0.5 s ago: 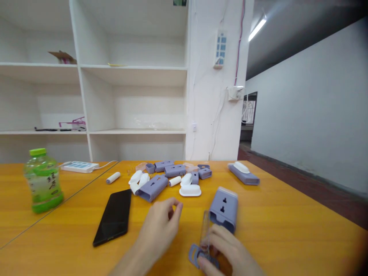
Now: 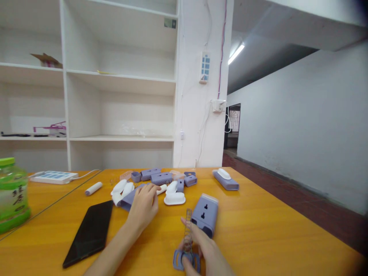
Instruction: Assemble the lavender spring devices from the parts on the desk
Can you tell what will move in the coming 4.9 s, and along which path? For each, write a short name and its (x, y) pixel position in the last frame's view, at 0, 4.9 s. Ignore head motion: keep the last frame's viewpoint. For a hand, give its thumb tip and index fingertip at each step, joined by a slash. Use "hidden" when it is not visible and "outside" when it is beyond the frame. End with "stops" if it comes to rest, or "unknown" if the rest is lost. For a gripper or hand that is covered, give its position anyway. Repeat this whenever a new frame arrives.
short lavender cap housing: (180, 186) (180, 213)
left hand: (155, 194)/(162, 192) (178, 210)/(181, 207)

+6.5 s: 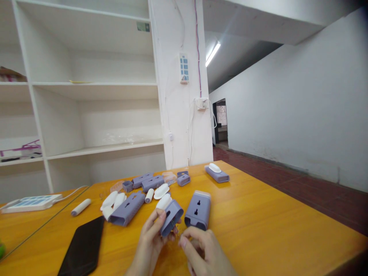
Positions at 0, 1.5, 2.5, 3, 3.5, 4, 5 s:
lavender base plate with metal spring: (180, 239) (179, 241) (181, 239) (180, 246) (180, 252) (168, 262) (173, 261)
short lavender cap housing: (171, 219) (171, 219) (175, 225) (175, 223) (158, 206) (164, 217) (165, 213)
left hand: (169, 213)/(169, 217) (168, 212)/(169, 218) (172, 222)/(173, 230) (173, 222)/(177, 226) (158, 206)/(155, 200) (161, 215)/(160, 207) (169, 218)/(162, 208)
right hand: (179, 237)/(180, 249) (179, 238)/(179, 249) (178, 238)/(178, 246) (178, 236)/(175, 244) (169, 267)/(170, 229) outside/(165, 229) (176, 273)/(181, 264)

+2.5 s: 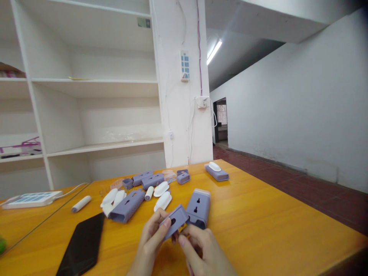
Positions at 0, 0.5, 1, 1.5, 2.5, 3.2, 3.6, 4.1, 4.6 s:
lavender base plate with metal spring: (180, 236) (180, 242) (180, 249) (167, 258) (172, 257) (168, 258) (169, 265) (167, 262) (159, 264)
short lavender cap housing: (174, 222) (175, 220) (157, 203) (164, 214) (164, 210) (166, 217) (165, 219) (161, 217) (161, 214)
left hand: (171, 219)/(172, 227) (173, 219)/(177, 223) (158, 204)/(155, 197) (161, 212)/(160, 204) (169, 215)/(162, 205) (162, 213)/(164, 200) (165, 218)/(158, 212) (161, 217)/(152, 215) (160, 214)/(151, 216)
right hand: (178, 235)/(177, 243) (177, 233)/(174, 241) (169, 263)/(170, 226) outside/(164, 226) (175, 269)/(180, 260) (174, 271)/(171, 256) (165, 231)/(160, 225) (159, 225)/(157, 239) (158, 225)/(156, 235)

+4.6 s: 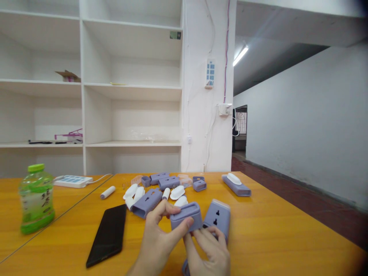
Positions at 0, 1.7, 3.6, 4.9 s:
lavender base plate with metal spring: (186, 268) (177, 216) hidden (176, 259)
short lavender cap housing: (187, 219) (174, 195) (184, 214) (177, 215)
left hand: (187, 219)/(177, 218) (171, 190)/(163, 199) (183, 211)/(175, 212) (178, 211)/(170, 211)
right hand: (184, 228)/(181, 238) (175, 222)/(172, 218) unknown

